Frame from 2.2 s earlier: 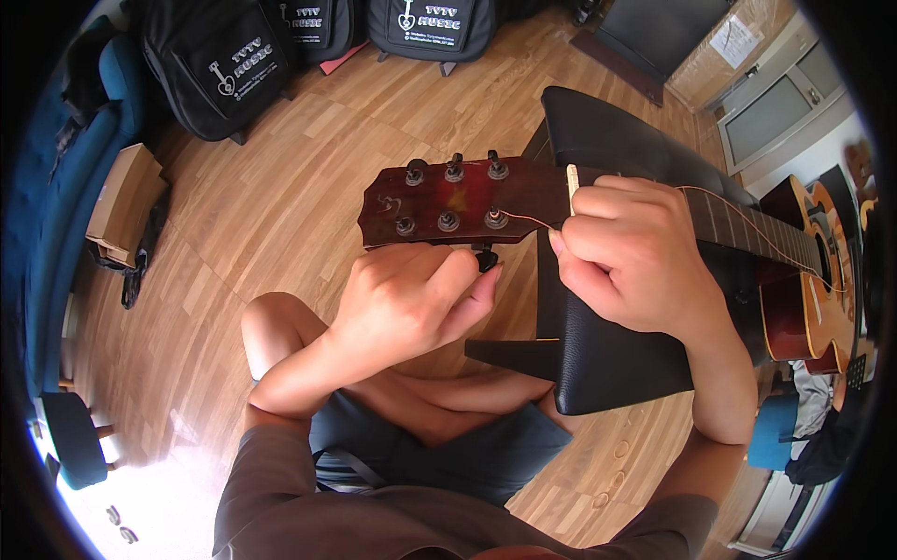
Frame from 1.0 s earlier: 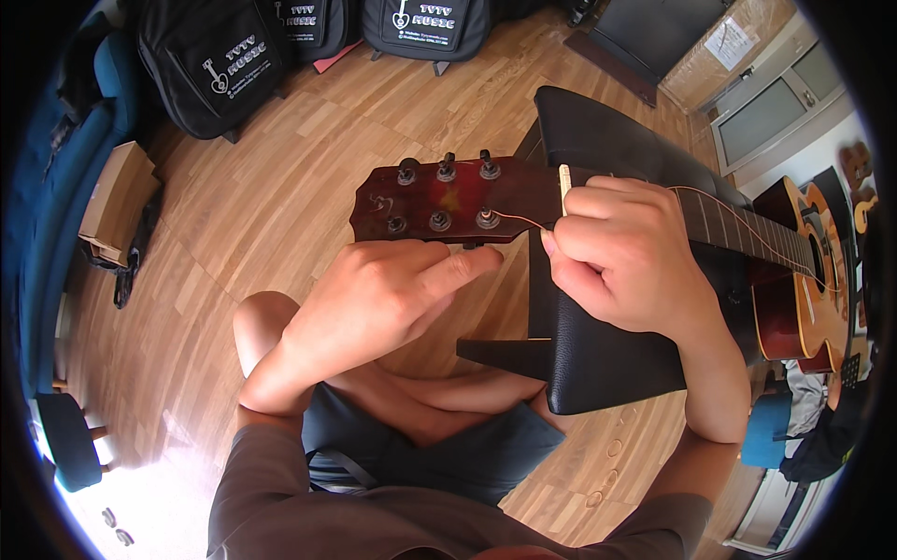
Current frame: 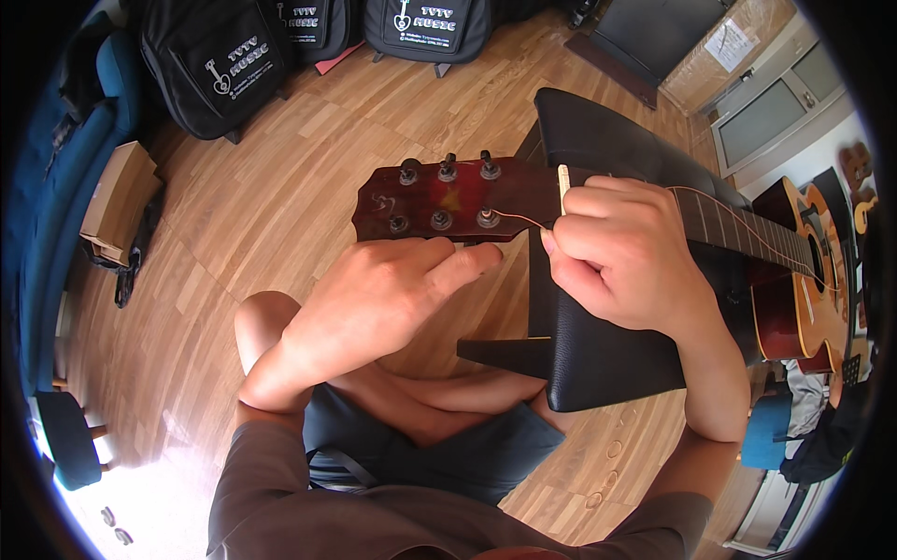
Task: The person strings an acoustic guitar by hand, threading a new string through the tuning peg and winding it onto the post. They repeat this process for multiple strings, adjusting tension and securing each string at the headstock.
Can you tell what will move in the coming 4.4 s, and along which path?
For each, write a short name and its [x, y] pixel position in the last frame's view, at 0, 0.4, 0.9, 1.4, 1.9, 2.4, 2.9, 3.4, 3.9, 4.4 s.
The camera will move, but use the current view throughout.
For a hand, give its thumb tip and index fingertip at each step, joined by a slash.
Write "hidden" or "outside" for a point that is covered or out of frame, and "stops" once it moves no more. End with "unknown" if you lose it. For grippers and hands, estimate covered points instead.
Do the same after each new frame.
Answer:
left hand: [448, 287]/[481, 253] [469, 288]/[458, 261] [482, 269]/[452, 272] [479, 277]/[477, 259] [470, 269]/[481, 252] [471, 274]/[469, 260] [460, 276]/[486, 259] [473, 278]/[467, 264] [453, 287]/[489, 261] [475, 263]/[481, 247]

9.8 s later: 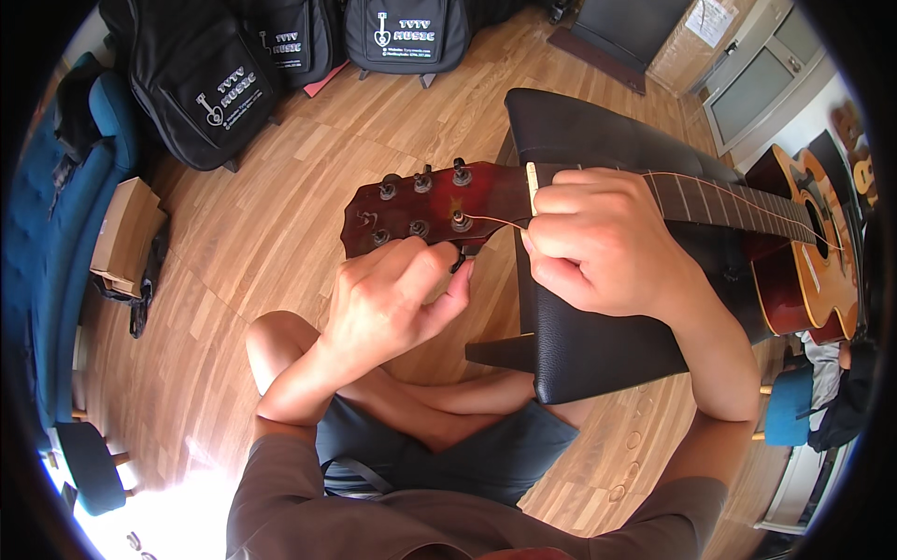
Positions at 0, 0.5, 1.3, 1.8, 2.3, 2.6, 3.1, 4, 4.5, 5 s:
acoustic guitar: [701, 202] [701, 201] [702, 201] [703, 203] [702, 203] [704, 205] [719, 203] [719, 204] [701, 172] [693, 104]
bronze guitar string: [512, 224] [517, 224] [515, 223] [516, 224] [515, 225] [514, 224] [656, 174] [653, 171] [642, 136] [636, 95]
black padded piano bench: [624, 314] [624, 314] [624, 314] [624, 314] [624, 314] [624, 314] [624, 314] [648, 252] [619, 248] [596, 172]
black tuning peg: [458, 260] [464, 266] [463, 265] [459, 256] [457, 264] [448, 260] [406, 252] [459, 56] stops
left hand: [459, 266]/[455, 261] [456, 281]/[455, 258] [448, 280]/[452, 261] [445, 280]/[470, 262] [464, 275]/[445, 262] [456, 266]/[453, 257] [441, 265]/[434, 250] [561, 387]/[512, 321] [546, 311]/[525, 276] [526, 178]/[506, 164]
right hand: [542, 250]/[574, 253] [546, 250]/[575, 254] [545, 248]/[574, 254] [544, 250]/[578, 255] [541, 250]/[578, 254] [537, 253]/[571, 254] [529, 253]/[552, 252] [524, 243]/[550, 249] [515, 180]/[542, 186] [500, 56]/[507, 60]

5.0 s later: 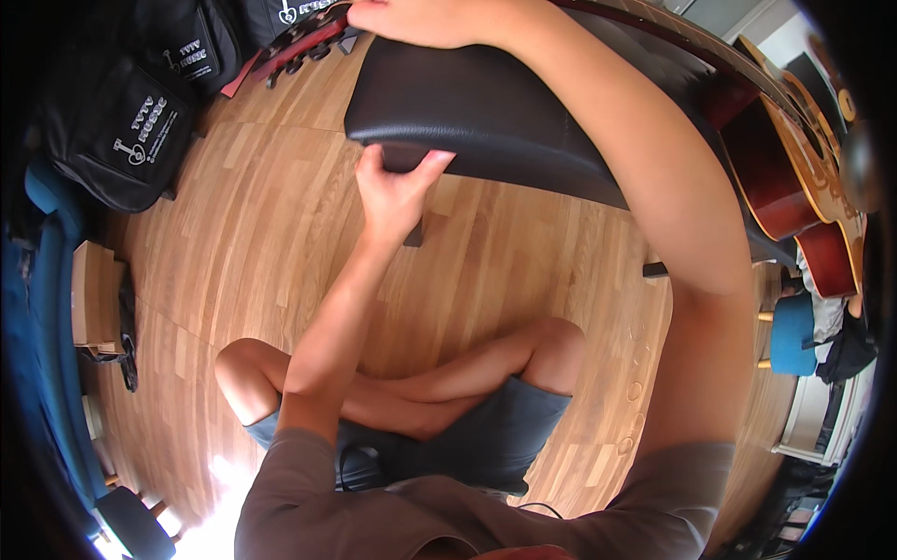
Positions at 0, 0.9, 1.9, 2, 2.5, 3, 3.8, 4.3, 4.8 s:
acoustic guitar: [659, 20] [656, 13] outside outside outside outside outside [641, 35] [660, 42]
bronze guitar string: [571, 15] outside outside outside outside outside outside outside outside
black padded piano bench: [540, 119] [584, 97] [584, 97] [584, 97] [584, 97] [584, 97] [584, 97] [584, 97] [605, 115]
left hand: [446, 147]/[421, 134] [186, 374]/[163, 362] [331, 423]/[331, 425] [328, 426]/[330, 428] [168, 208]/[164, 207] [346, 18]/outside outside outside outside/[551, 7]
right hand: [367, 9]/[383, 10] outside outside outside outside outside [402, 12]/[425, 8] [344, 26]/[359, 23] [314, 34]/[343, 25]

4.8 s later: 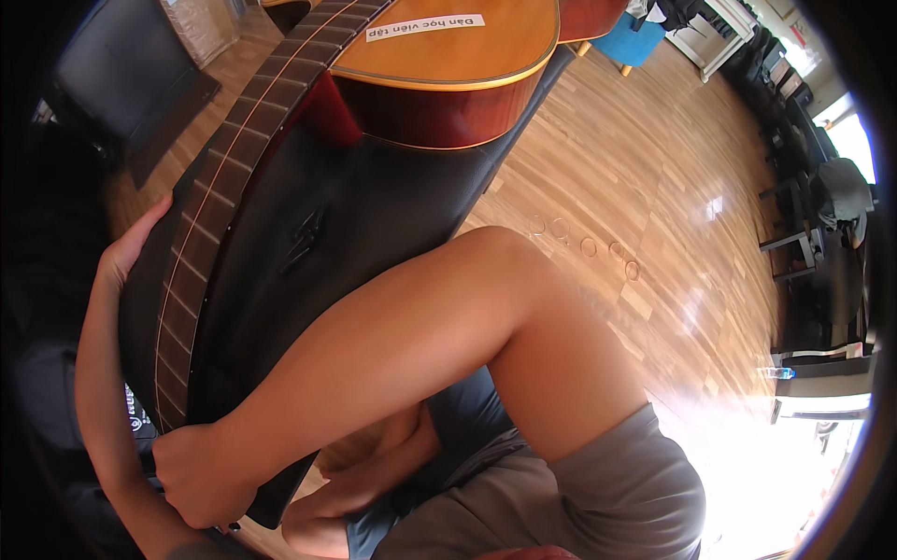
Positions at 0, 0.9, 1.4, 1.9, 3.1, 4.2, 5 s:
acoustic guitar: [259, 112] [181, 140] [178, 219] [131, 380] [151, 438] [150, 447] [153, 423]
bronze guitar string: [175, 273] [135, 291] [145, 328] [180, 471] [188, 467] [195, 470] [198, 475]
black padded piano bench: [322, 231] [259, 219] [263, 268] stops
black tuning peg: [202, 492] [202, 492] [202, 492] [202, 492] [228, 487] [233, 497] [234, 496]
left hand: [163, 191]/[187, 210] [138, 209]/[163, 223] [60, 254]/[82, 254] outside [225, 495]/[239, 467] [240, 498]/[264, 490] [248, 495]/[251, 495]
right hand: [232, 527]/[213, 493] [211, 507]/[203, 490] [211, 479]/[202, 466] [189, 458]/[188, 451] [194, 460]/[190, 452] [202, 463]/[197, 458] [207, 463]/[202, 456]

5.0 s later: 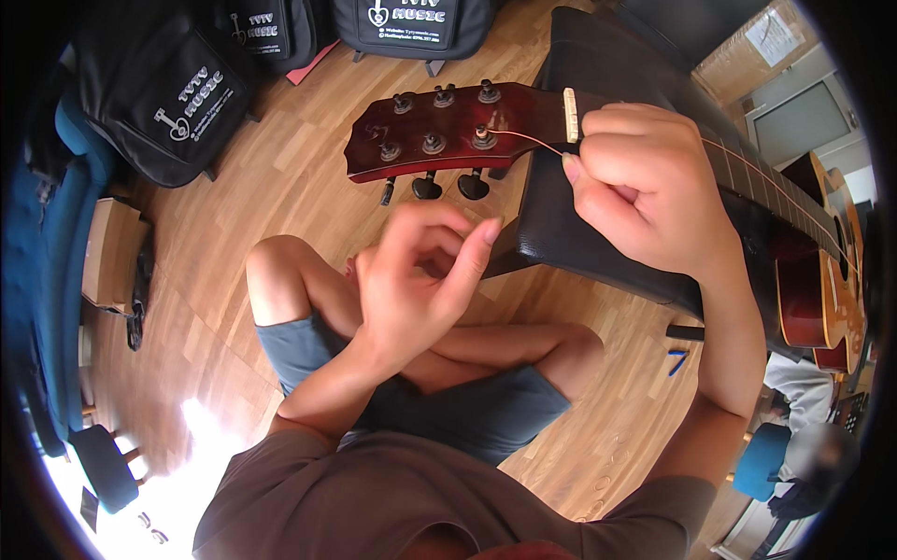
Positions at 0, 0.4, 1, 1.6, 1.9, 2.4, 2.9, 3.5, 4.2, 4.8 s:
acoustic guitar: [729, 171] [733, 168] [737, 168] [745, 167] [741, 172] [744, 167] [746, 168] [752, 167] [778, 180] [735, 162]
bronze guitar string: [548, 146] [548, 148] [553, 147] [550, 147] [553, 150] [550, 149] [547, 151] [545, 155] [582, 198] [626, 188]
left hand: [493, 218]/[476, 217] [477, 202]/[458, 195] [475, 192]/[477, 158] [468, 200]/[476, 175] [468, 205]/[497, 178] [472, 195]/[475, 172] [464, 178]/[467, 140] [513, 141]/[514, 128] [520, 139]/[521, 125] [520, 135]/[518, 124]
right hand: [582, 176]/[623, 186] [583, 180]/[616, 186] [588, 180]/[610, 187] [586, 184]/[613, 187] [586, 183]/[626, 189] [584, 181]/[633, 189] [585, 182]/[631, 188] [574, 183]/[627, 191] [553, 243]/[591, 161] [594, 232]/[609, 219]

